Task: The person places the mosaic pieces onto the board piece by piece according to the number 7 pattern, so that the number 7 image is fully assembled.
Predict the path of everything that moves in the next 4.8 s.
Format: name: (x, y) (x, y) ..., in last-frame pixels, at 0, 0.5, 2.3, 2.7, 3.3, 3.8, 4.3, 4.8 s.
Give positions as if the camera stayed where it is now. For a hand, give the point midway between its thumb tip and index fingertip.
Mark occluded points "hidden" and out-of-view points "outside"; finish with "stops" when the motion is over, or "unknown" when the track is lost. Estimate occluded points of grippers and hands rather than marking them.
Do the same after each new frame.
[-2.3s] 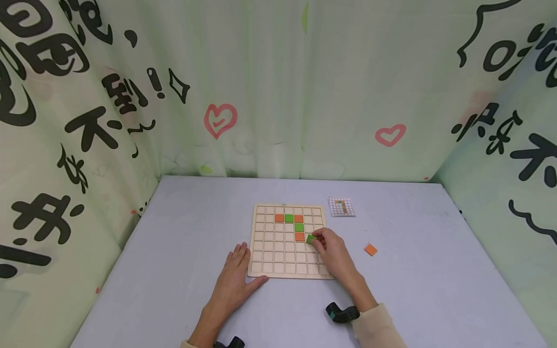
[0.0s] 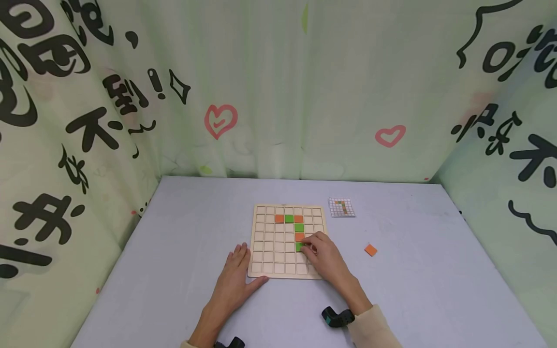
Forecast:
right hand: (308, 244) (314, 240) (359, 239) (368, 241) stops

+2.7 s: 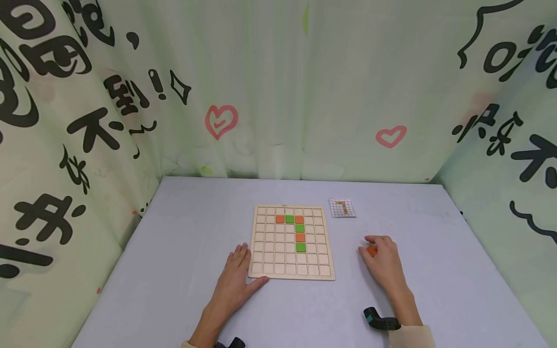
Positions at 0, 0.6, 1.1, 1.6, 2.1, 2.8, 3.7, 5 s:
orange square mosaic tile: (372, 251) (372, 250) (372, 249) (372, 249) (371, 247) (365, 243) (336, 239) (305, 253)
right hand: (369, 242) (375, 245) (375, 246) (374, 246) (372, 244) (368, 240) (340, 238) (311, 252)

